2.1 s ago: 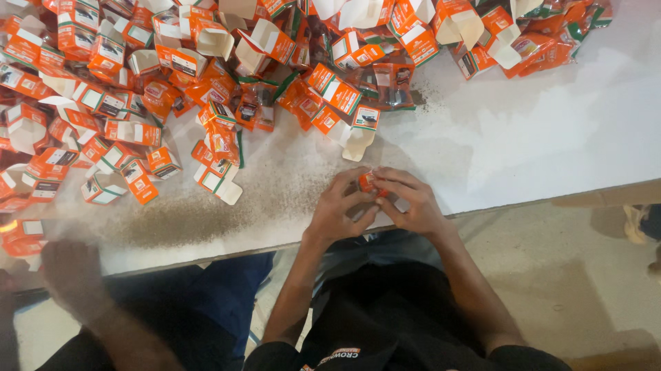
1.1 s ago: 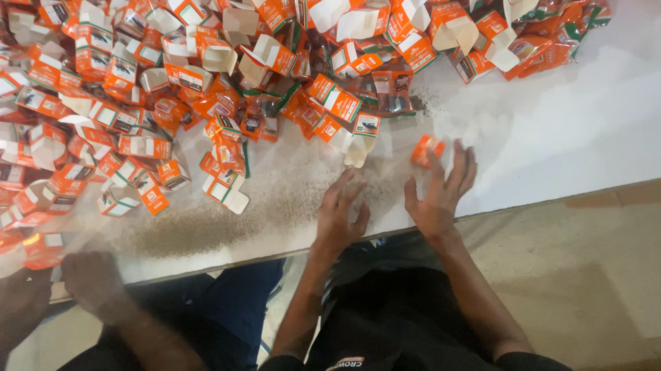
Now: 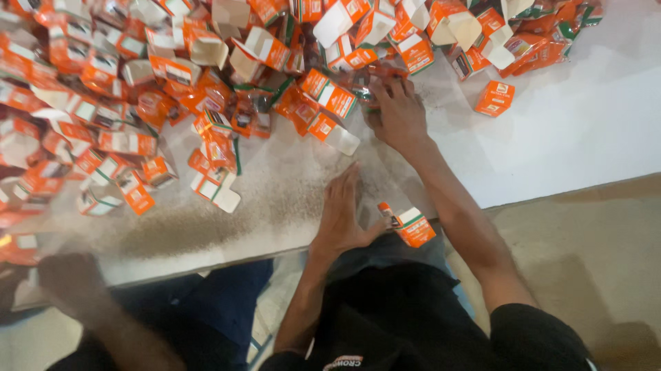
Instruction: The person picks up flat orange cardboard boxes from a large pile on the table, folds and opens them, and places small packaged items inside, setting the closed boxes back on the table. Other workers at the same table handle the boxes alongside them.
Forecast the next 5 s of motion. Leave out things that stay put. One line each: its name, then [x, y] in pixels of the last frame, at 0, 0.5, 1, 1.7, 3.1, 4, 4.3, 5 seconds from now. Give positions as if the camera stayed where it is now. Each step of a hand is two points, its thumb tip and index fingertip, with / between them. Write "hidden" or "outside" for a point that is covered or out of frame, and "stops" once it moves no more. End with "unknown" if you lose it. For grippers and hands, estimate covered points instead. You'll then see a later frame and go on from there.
small orange cardboard box: [329, 132] [329, 132] [329, 132] [325, 134] [367, 182] [356, 179] [349, 174] [350, 181]
orange and clear plastic packet: [384, 82] [387, 89] [385, 87] [383, 83] [370, 183] [358, 178] [354, 177] [349, 178]
left hand: [387, 223]/[360, 176] [441, 264]/[446, 248] [394, 213]/[387, 197] [316, 147]/[323, 137] [383, 202]/[363, 144] [370, 189]/[359, 144] [369, 185]/[346, 140] [359, 179]/[345, 152]
right hand: [369, 118]/[370, 82] [374, 117]/[375, 85] [376, 120]/[374, 86] [370, 116]/[369, 83] [390, 191]/[378, 172] [363, 181]/[370, 177] [359, 175]/[356, 166] [358, 171]/[360, 159]

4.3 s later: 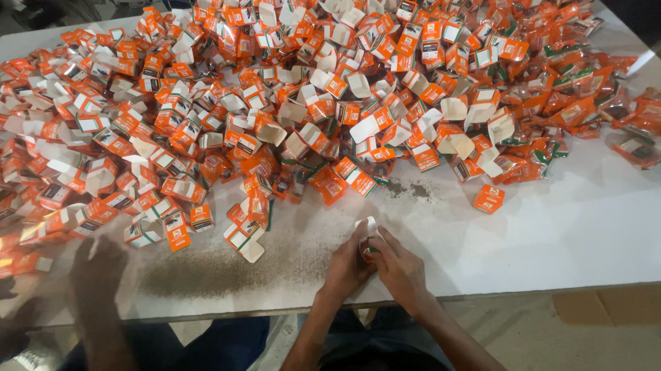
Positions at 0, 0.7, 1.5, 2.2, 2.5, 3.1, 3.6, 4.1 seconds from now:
left hand: [379, 265]/[363, 221] [371, 258]/[361, 232] [370, 250]/[365, 235] [369, 261]/[368, 253] [366, 267]/[362, 249] [365, 265]/[365, 255] [368, 264]/[364, 257] [374, 276]/[369, 266]
right hand: [372, 253]/[371, 244] [372, 249]/[374, 238] [380, 257]/[382, 238] [377, 263]/[376, 250] [378, 266]/[381, 259] [375, 264]/[374, 251] [381, 269]/[373, 250] [380, 270]/[376, 260]

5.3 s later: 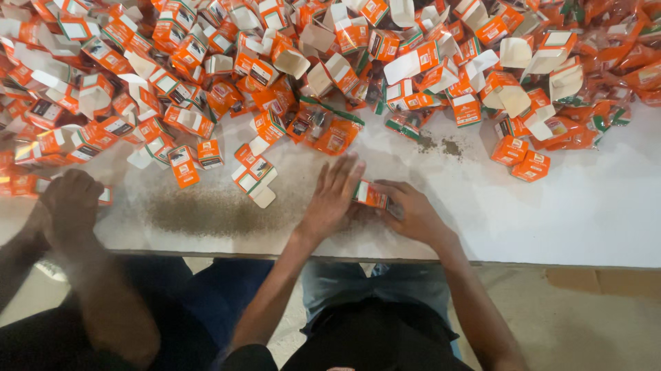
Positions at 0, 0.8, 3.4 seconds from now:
small orange cardboard box: [371, 195] [313, 209] [335, 189]
orange plastic packet: [393, 209] [358, 172] hidden
left hand: [354, 201]/[360, 173] [333, 223]/[320, 196] [349, 207]/[344, 179]
right hand: [384, 207]/[380, 184] [365, 186]/[368, 155] [398, 139]/[367, 102]

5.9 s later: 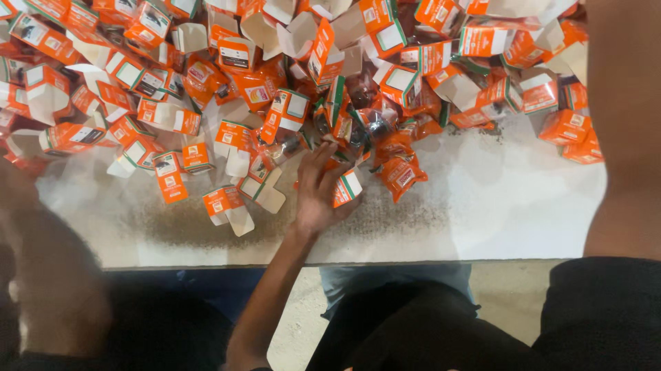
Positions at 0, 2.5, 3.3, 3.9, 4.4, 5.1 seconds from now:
small orange cardboard box: [344, 187] [349, 178] [444, 226] [457, 162] [431, 181] [430, 186]
bunch of orange and green packets: hidden [525, 14] [471, 110] stops
orange packet with green edge: hidden [503, 170] [503, 170] [503, 170] [505, 173] [451, 190]
left hand: [358, 193]/[346, 164] [362, 198]/[346, 160] [440, 247]/[444, 207] [459, 186]/[458, 144] [424, 199]/[431, 164] [431, 221]/[436, 186]

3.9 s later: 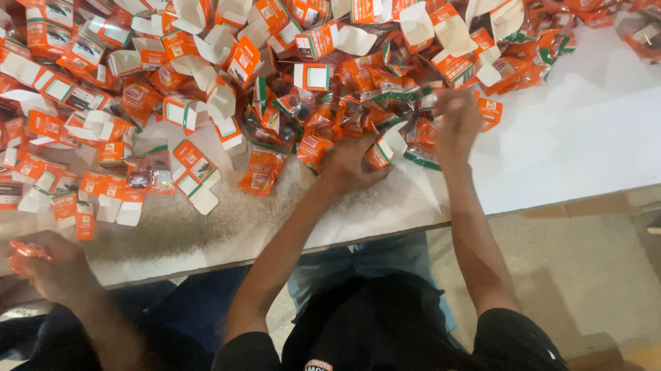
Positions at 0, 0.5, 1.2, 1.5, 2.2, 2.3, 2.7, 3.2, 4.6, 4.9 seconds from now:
small orange cardboard box: [384, 148] [366, 169] [365, 174] [368, 178] [372, 181] [372, 182] [377, 182] [374, 180] [357, 172] [354, 175]
orange packet with green edge: [423, 146] [425, 151] [380, 171] [378, 175] [413, 179] [404, 180] [380, 186] [375, 182] hidden hidden
left hand: [389, 169]/[382, 133] [363, 187]/[362, 154] [373, 206]/[371, 174] [374, 204]/[373, 172] [379, 207]/[370, 171] [379, 207]/[369, 173] [376, 205]/[374, 170] [377, 208]/[372, 172] [352, 179]/[349, 166] [350, 198]/[353, 171]
right hand: [459, 93]/[444, 88] [434, 143]/[426, 132] [389, 181]/[395, 177] [397, 205]/[388, 170] [428, 179]/[440, 153] [418, 180]/[420, 164] [398, 207]/[386, 177] [383, 178]/[385, 170] [363, 202]/[366, 173] [359, 198]/[360, 175]

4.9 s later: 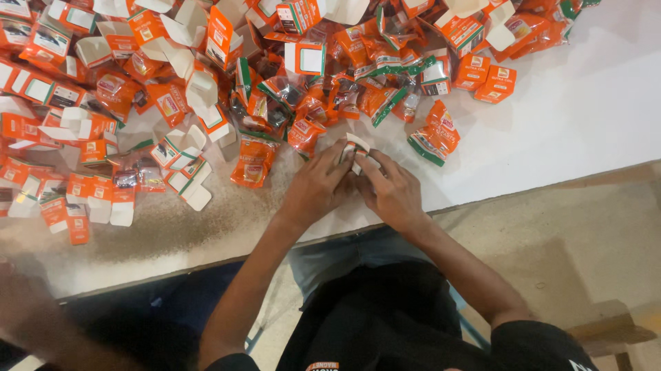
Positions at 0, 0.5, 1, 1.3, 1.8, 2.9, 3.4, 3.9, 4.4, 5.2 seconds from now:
small orange cardboard box: [353, 157] [358, 159] [359, 159] [358, 166] [357, 167] [354, 171] [354, 166] [274, 166] [259, 167] [259, 167]
orange packet with green edge: [435, 134] [435, 134] [435, 134] [435, 134] [435, 134] [435, 134] [435, 134] [430, 134] [429, 130] [418, 136]
orange box with white panel: [306, 59] [306, 59] [306, 59] [306, 59] [306, 59] [306, 59] [306, 59] [306, 59] [315, 37] [381, 132]
left hand: [350, 182]/[352, 153] [341, 177]/[354, 150] [352, 179]/[355, 164] [357, 183]/[354, 166] [348, 184]/[354, 167] [346, 190]/[345, 182] [351, 186]/[350, 180] [288, 180]/[285, 164] [331, 50]/[314, 38] [385, 142]/[386, 127]
right hand: [360, 181]/[360, 156] [362, 179]/[364, 154] [373, 178]/[364, 158] [374, 182]/[363, 164] [371, 178]/[360, 162] [367, 186]/[358, 175] [382, 195]/[364, 177] [419, 152]/[424, 121] [423, 144]/[428, 116] [417, 151]/[432, 120]

